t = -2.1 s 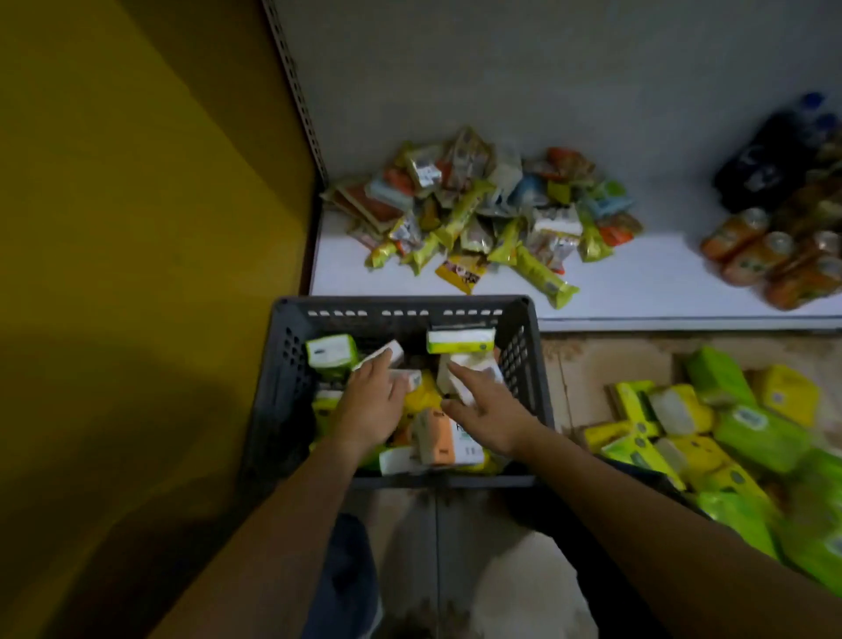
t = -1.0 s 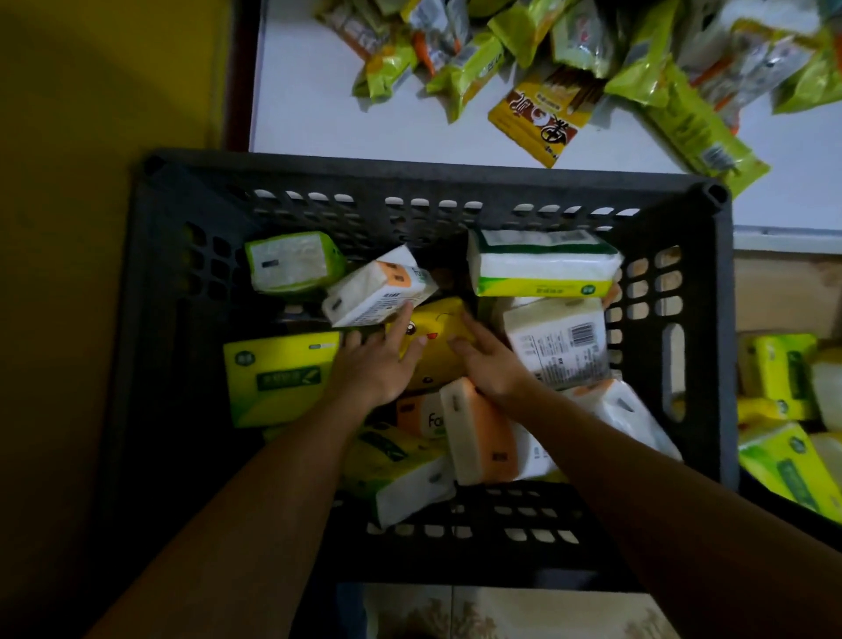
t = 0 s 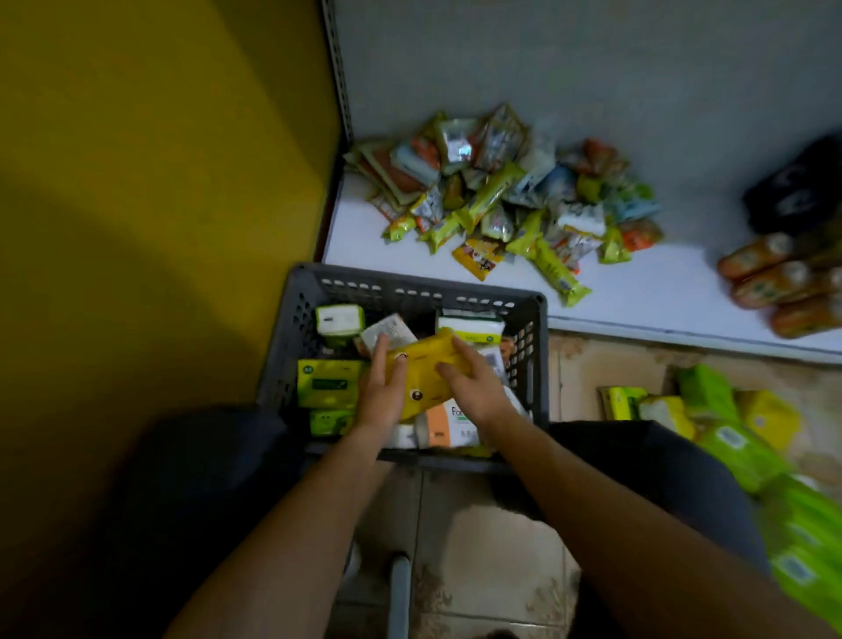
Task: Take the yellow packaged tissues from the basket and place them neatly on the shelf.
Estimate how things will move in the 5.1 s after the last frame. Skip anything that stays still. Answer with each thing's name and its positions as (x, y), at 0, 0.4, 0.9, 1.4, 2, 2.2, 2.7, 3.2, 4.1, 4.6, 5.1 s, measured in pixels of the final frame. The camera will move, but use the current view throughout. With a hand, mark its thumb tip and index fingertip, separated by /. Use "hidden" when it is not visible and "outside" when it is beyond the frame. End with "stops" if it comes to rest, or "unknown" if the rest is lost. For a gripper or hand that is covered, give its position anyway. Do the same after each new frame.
yellow cartoon-face tissue pack: (426, 373) (465, 288) hidden hidden outside outside stops
white and orange tissue pack: (450, 424) (450, 424) (450, 424) (450, 424) (450, 424) (450, 424) (450, 424) (450, 424) (442, 406) (433, 371) (413, 339)
left hand: (403, 351)/(384, 328) (396, 283)/(361, 192) unknown
right hand: (439, 361)/(452, 336) (486, 351)/(522, 262) unknown

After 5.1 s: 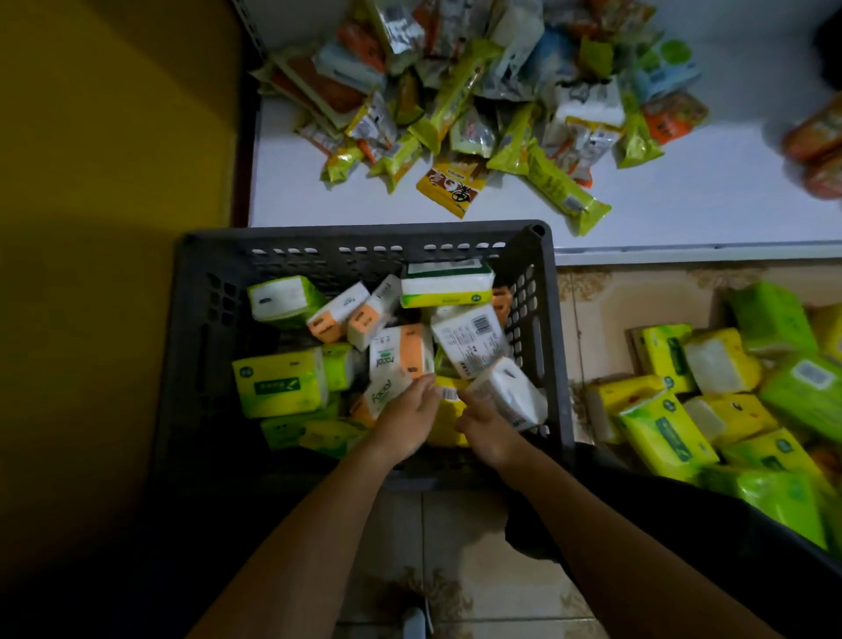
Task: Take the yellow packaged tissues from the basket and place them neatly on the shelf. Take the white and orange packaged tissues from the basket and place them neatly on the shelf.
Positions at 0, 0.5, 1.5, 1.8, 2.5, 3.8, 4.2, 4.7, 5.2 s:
yellow cartoon-face tissue pack: (447, 411) (456, 402) (372, 386) (250, 243) hidden hidden hidden hidden hidden
left hand: (438, 382)/(438, 369) (464, 386)/(456, 375) (330, 371)/(345, 325) (170, 242)/(112, 117) unknown
right hand: (458, 416)/(450, 394) (470, 409)/(480, 373) (444, 384)/(462, 359) (354, 153)/(392, 153) unknown

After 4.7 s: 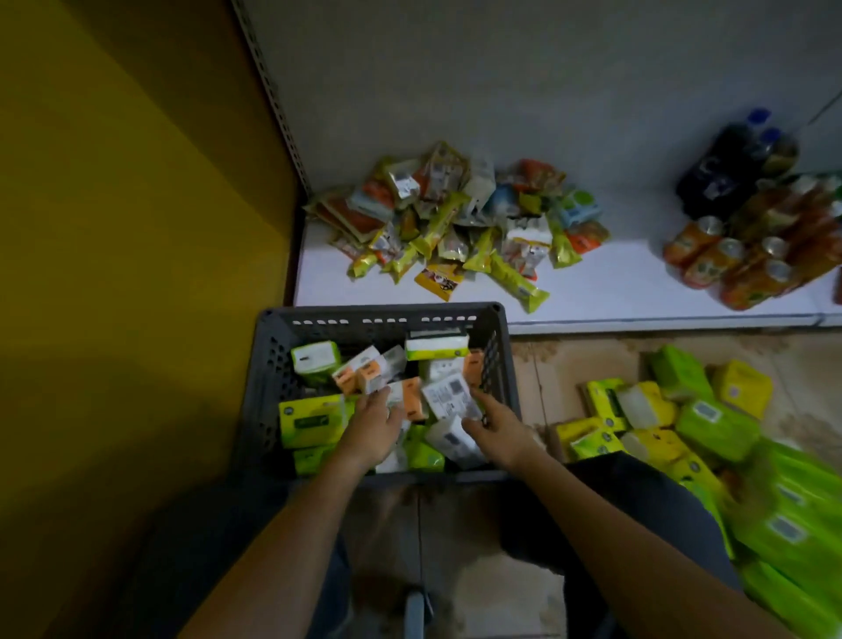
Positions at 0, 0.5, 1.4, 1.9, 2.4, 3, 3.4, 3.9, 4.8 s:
yellow and green tissue pack: (437, 347) (438, 344) (574, 241) hidden outside outside outside outside outside
left hand: (399, 398)/(387, 381) (424, 353)/(400, 338) (500, 209)/(509, 232) unknown
right hand: (461, 418)/(467, 384) (455, 352)/(469, 331) (633, 244)/(631, 239) unknown

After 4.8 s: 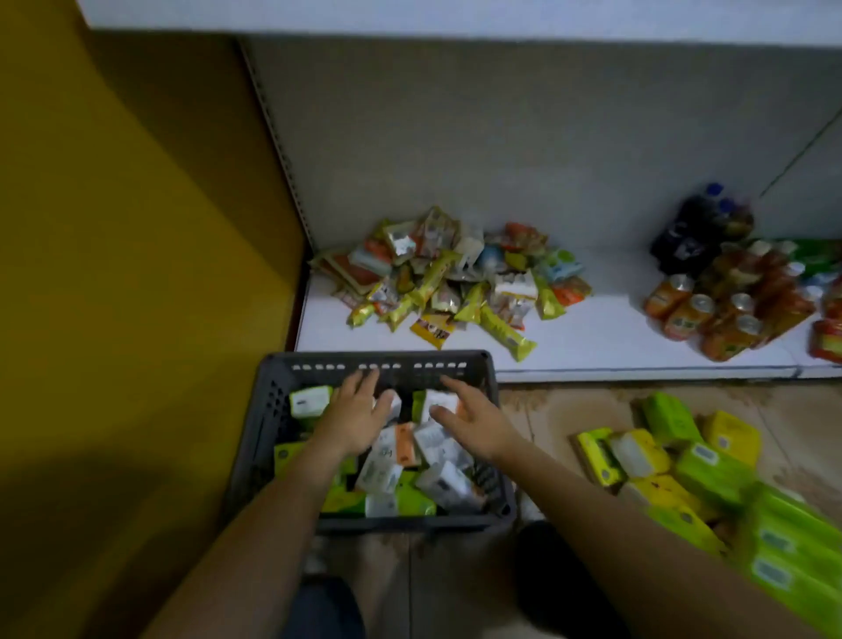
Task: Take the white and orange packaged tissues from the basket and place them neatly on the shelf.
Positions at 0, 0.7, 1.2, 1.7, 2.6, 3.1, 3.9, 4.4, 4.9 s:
yellow and green tissue pack: (358, 502) (351, 513) (368, 491) (496, 365) outside outside outside outside outside
left hand: (390, 386)/(375, 363) (350, 487)/(326, 498) (351, 480)/(329, 487) (452, 334)/(417, 319) outside outside outside outside outside
right hand: (428, 402)/(438, 372) (359, 501)/(374, 493) (366, 491)/(378, 484) (510, 368)/(535, 325) outside outside outside outside outside

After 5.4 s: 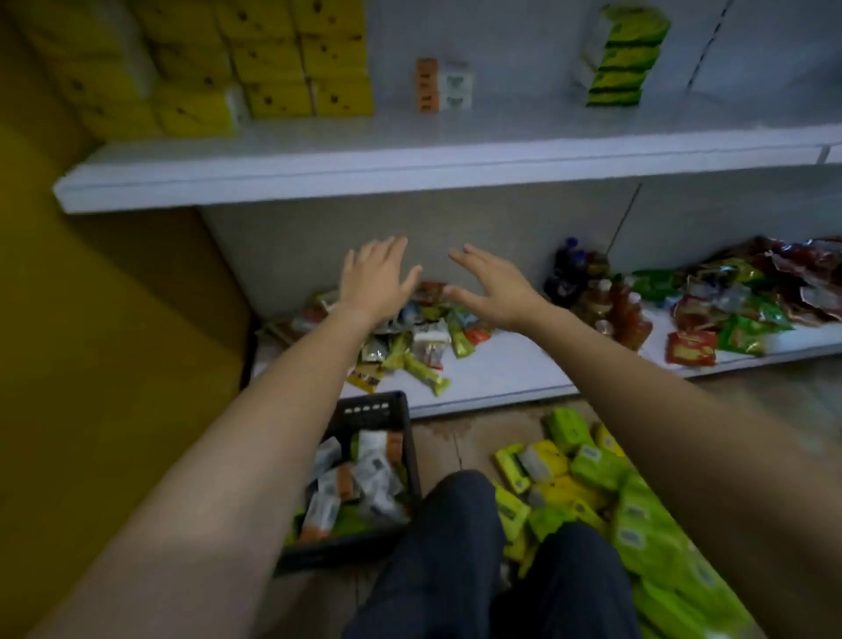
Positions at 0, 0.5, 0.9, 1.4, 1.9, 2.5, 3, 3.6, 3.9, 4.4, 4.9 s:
yellow and green tissue pack: hidden hidden (247, 508) (254, 519) (274, 493) (334, 409) (420, 286) (613, 194) (648, 118) (624, 111) (620, 101)
left hand: (417, 264)/(401, 233) (249, 479)/(236, 458) (254, 514)/(242, 502) (257, 526)/(235, 511) (272, 503)/(249, 503) (322, 419)/(306, 397) (394, 283)/(369, 257) (569, 193)/(556, 175) (626, 105)/(598, 87) (614, 110)/(605, 96) (616, 97)/(597, 82)
right hand: (443, 287)/(448, 249) (304, 475)/(320, 441) (300, 499)/(311, 480) (312, 495)/(320, 481) (337, 474)/(348, 466) (364, 405)/(376, 380) (455, 318)/(455, 293) (663, 216)/(677, 194) (691, 132)/(708, 112) (645, 117)/(653, 110) (633, 116)/(651, 95)

